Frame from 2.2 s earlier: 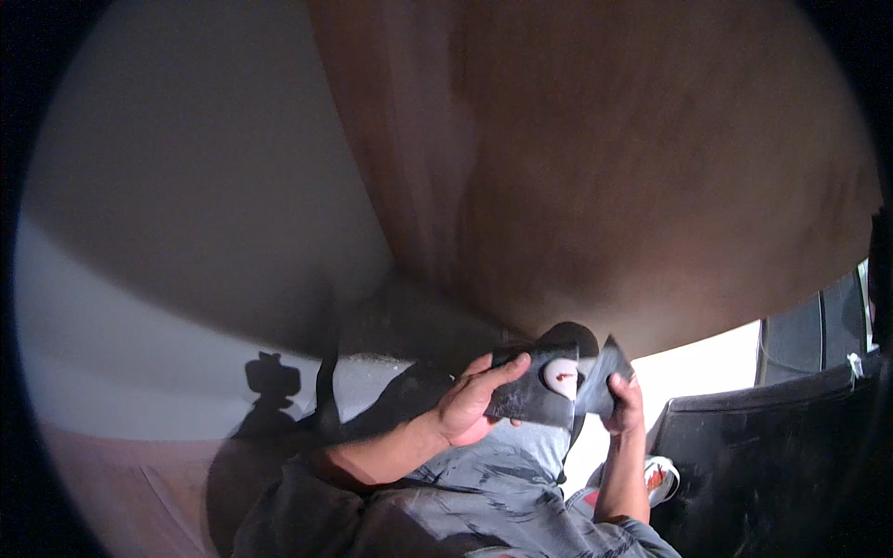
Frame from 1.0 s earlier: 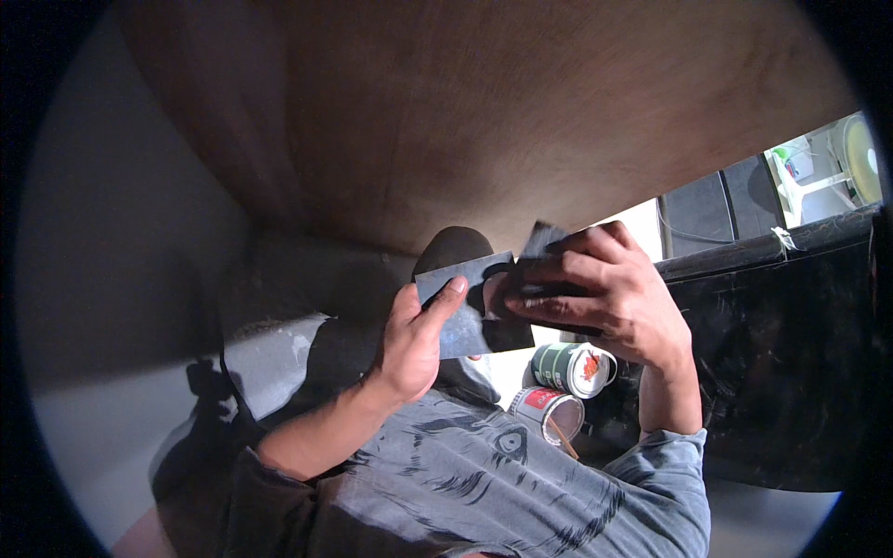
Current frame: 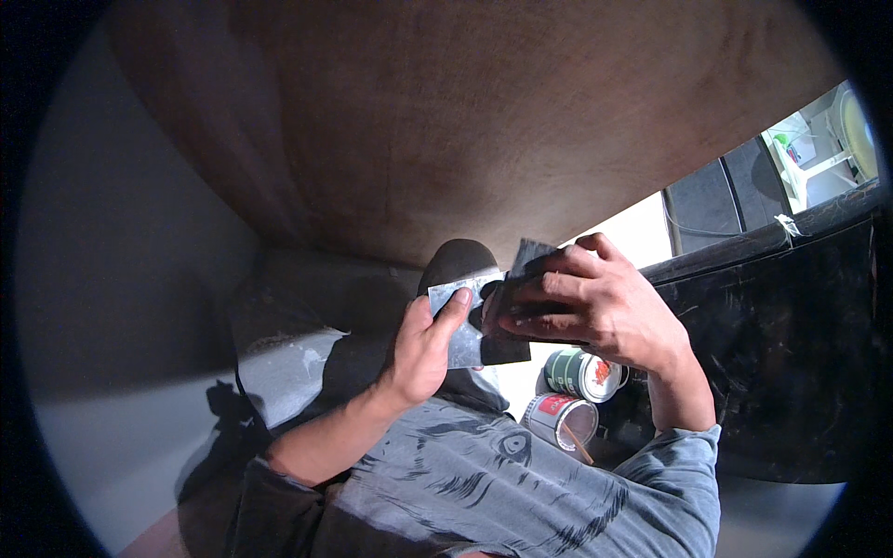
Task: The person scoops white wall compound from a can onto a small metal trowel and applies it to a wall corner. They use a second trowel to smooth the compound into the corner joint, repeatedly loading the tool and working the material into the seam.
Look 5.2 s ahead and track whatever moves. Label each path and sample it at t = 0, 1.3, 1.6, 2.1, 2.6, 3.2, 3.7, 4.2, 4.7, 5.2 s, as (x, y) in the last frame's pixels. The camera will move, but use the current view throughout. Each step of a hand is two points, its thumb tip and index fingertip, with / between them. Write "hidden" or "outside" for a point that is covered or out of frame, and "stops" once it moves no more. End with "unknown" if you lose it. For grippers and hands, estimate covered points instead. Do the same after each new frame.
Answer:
metal putty scraper blade: (474, 324) (473, 292) (458, 273) (473, 308) (473, 281) (464, 312) (459, 293) (474, 313) stops
metal putty scraper blade: (534, 289) (529, 270) (520, 321) (580, 285) (527, 258) (562, 275) (587, 271) (552, 282) (542, 283) (537, 291)
left hand: (464, 292)/(487, 299) (431, 271)/(466, 272) (435, 280)/(452, 271) (454, 301)/(466, 287) (434, 264)/(473, 260) (445, 283)/(470, 291) (438, 269)/(461, 279) (460, 283)/(480, 290) (467, 290)/(484, 294) (471, 293)/(491, 300)
right hand: (552, 335)/(508, 325) (545, 288)/(542, 259) (550, 313)/(544, 279) (596, 289)/(595, 253) (539, 289)/(548, 260) (576, 265)/(551, 262) (585, 287)/(586, 257) (558, 306)/(529, 298) (555, 318)/(518, 308) (547, 328)/(517, 314)

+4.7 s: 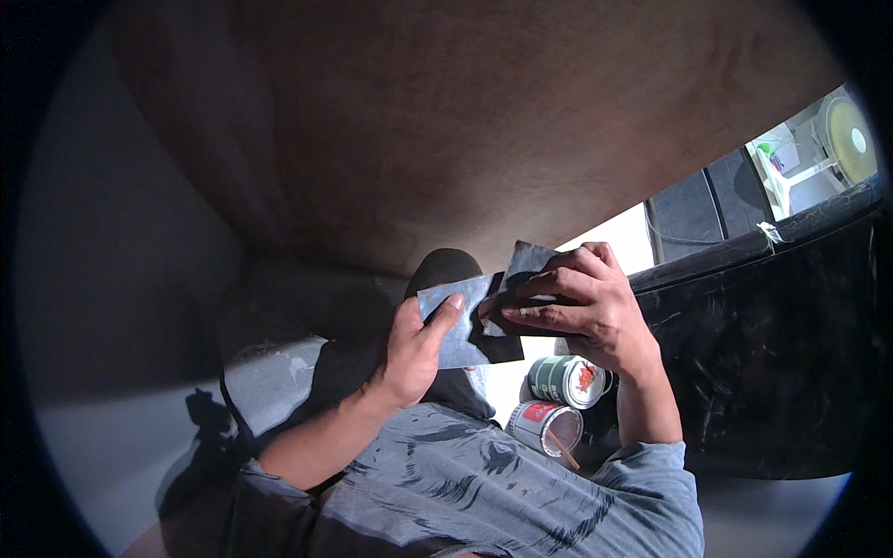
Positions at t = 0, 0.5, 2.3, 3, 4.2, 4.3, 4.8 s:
metal putty scraper blade: (467, 324) (467, 325) (446, 280) (458, 301) (463, 317) (464, 311) (427, 287)
metal putty scraper blade: (533, 290) (528, 298) (543, 311) (515, 295) (522, 288) (528, 284) (506, 255)
left hand: (458, 297)/(474, 301) (461, 300)/(480, 307) (420, 281)/(438, 280) (430, 280)/(463, 279) (453, 292)/(473, 298) (444, 284)/(466, 285) (385, 272)/(416, 272)
right hand: (545, 325)/(509, 315) (537, 334)/(509, 320) (561, 309)/(557, 275) (515, 331)/(508, 316) (548, 331)/(509, 324) (547, 323)/(517, 313) (532, 288)/(514, 262)

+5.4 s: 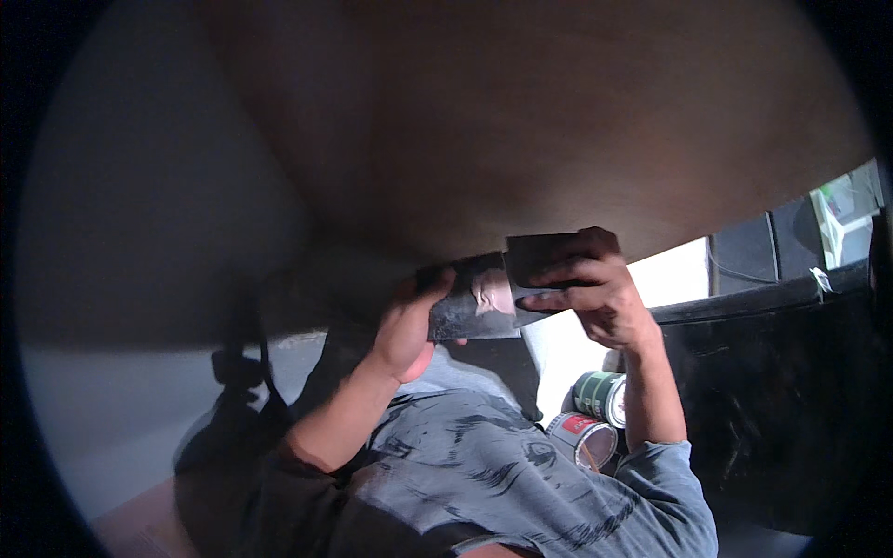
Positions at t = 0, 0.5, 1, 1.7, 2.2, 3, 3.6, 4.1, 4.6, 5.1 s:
metal putty scraper blade: (470, 297) (223, 322) (203, 286) (169, 420) (147, 405) (148, 419) (154, 435) (149, 435) (147, 412) (151, 428)
metal putty scraper blade: (544, 276) (414, 224) (330, 216) (335, 245) (338, 223) (341, 239) (369, 229) (357, 232) (383, 223) (361, 238)
left hand: (440, 273)/(454, 269) (196, 305)/(213, 291) (176, 264)/(194, 259) (145, 407)/(150, 387) (133, 403)/(140, 383) (130, 402)/(138, 382) (132, 411)/(139, 394) (132, 415)/(140, 396) (131, 402)/(139, 384) (134, 415)/(143, 404)
right hand: (566, 295)/(535, 300) (439, 223)/(420, 184) (338, 193)/(325, 181) (338, 242)/(334, 241) (349, 221)/(338, 213) (330, 236)/(333, 224) (384, 226)/(372, 218) (370, 224)/(356, 216) (395, 221)/(381, 215) (371, 230)/(356, 225)

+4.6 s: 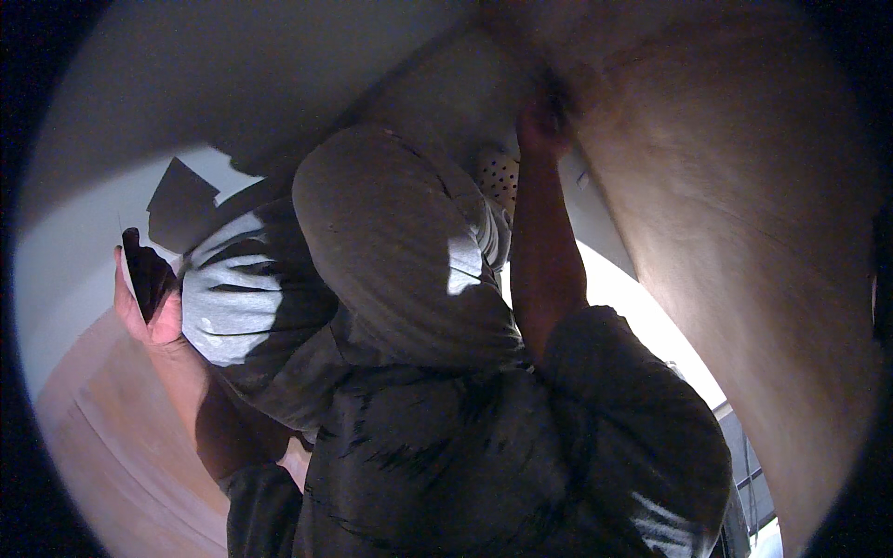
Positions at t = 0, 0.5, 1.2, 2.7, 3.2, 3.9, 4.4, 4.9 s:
metal putty scraper blade: (133, 276) (137, 285) (144, 269) (420, 227) (387, 195) (427, 300) (438, 265) (453, 341)
metal putty scraper blade: (555, 100) (517, 90) (555, 109) (527, 278) (624, 182) (577, 248) (748, 296) (613, 409)
left hand: (116, 261)/(126, 240) (120, 264)/(131, 256) (121, 265)/(134, 234) (363, 194)/(410, 196) (320, 196)/(352, 151) (416, 339)/(426, 229) (344, 253)/(407, 221) (374, 333)/(465, 256)
right hand: (571, 110)/(560, 90) (534, 91)/(521, 72) (564, 121)/(557, 99) (521, 268)/(507, 272) (632, 200)/(659, 141) (600, 243)/(614, 164) (804, 333)/(815, 213) (584, 389)/(577, 464)

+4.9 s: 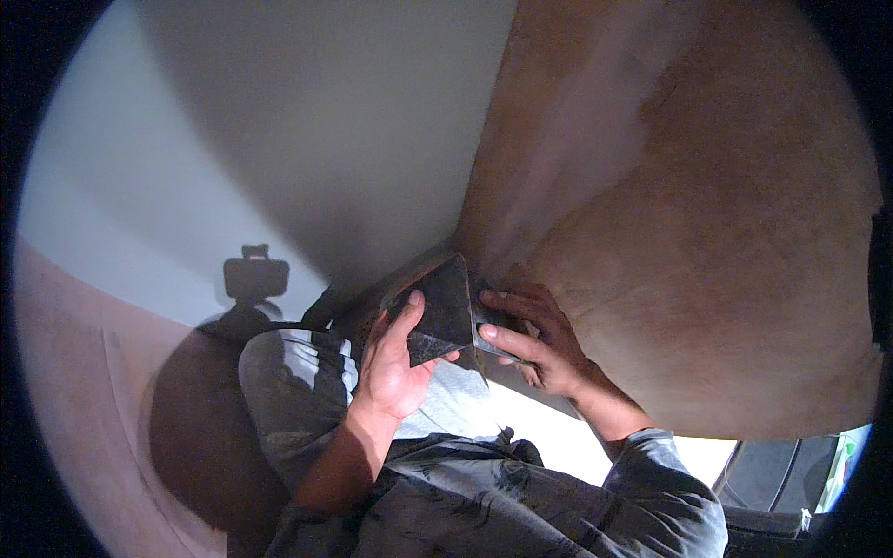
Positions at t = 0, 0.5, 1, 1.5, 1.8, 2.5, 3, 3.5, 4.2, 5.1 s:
metal putty scraper blade: (433, 312) (420, 298) (390, 296) (263, 270) (244, 279) (240, 291) (239, 289) (238, 295) (252, 306) (271, 285)
metal putty scraper blade: (500, 332) (550, 267) (487, 315) (524, 238) (484, 208) (471, 178) (480, 137) (458, 180) (476, 167) (459, 210)
left hand: (412, 295)/(434, 289) (390, 279)/(407, 267) (370, 294)/(378, 267) (231, 276)/(246, 261) (214, 274)/(235, 256) (219, 279)/(243, 266) (217, 278)/(240, 271) (219, 277)/(243, 268) (226, 290)/(242, 275) (242, 273)/(264, 267)
right hand: (497, 356)/(480, 324) (557, 300)/(533, 264) (516, 332)/(461, 330) (511, 258)/(508, 232) (470, 212)/(466, 209) (461, 165)/(458, 160) (468, 120)/(462, 113) (448, 166)/(451, 169) (472, 161)/(471, 155) (449, 232)/(462, 207)

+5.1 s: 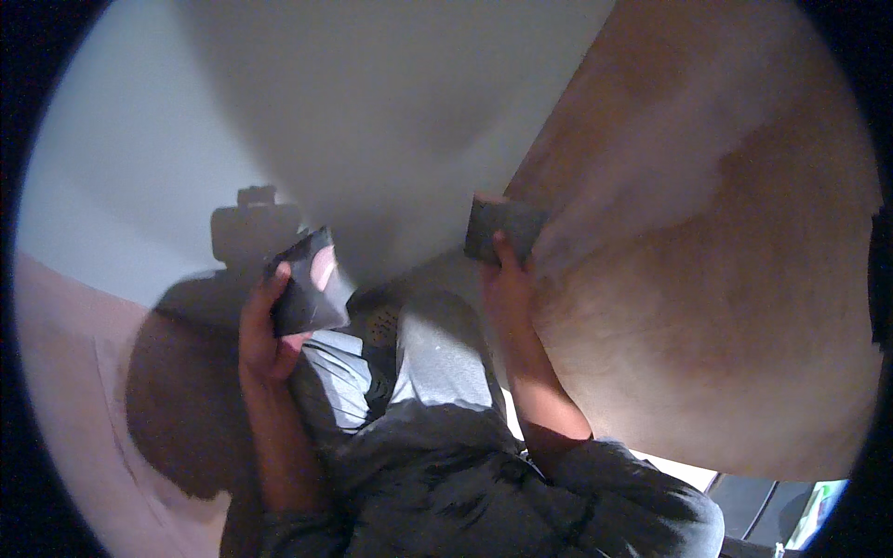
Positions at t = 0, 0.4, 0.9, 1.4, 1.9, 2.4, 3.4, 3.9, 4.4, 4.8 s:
metal putty scraper blade: (308, 285) (380, 295) (398, 299) (398, 317) (402, 331) (352, 295) (364, 304) stops
metal putty scraper blade: (502, 230) (506, 279) (479, 319) (496, 321) (485, 340) (512, 258) (511, 227) (535, 212) (503, 249) (513, 237)
left hand: (278, 269)/(300, 261) (356, 281)/(371, 278) (379, 280)/(394, 281) (381, 294)/(394, 286) (394, 305)/(398, 302) (336, 265)/(334, 252) (358, 273)/(345, 266) (361, 274)/(354, 271) (366, 279)/(353, 264) (360, 283)/(345, 276)
right hand: (488, 250)/(505, 228) (497, 297)/(507, 264) (486, 361)/(459, 347) (513, 337)/(476, 336) (506, 355)/(465, 353) (507, 266)/(508, 257) (520, 232)/(517, 221) (547, 211)/(541, 200) (507, 252)/(504, 242) (517, 239)/(516, 229)

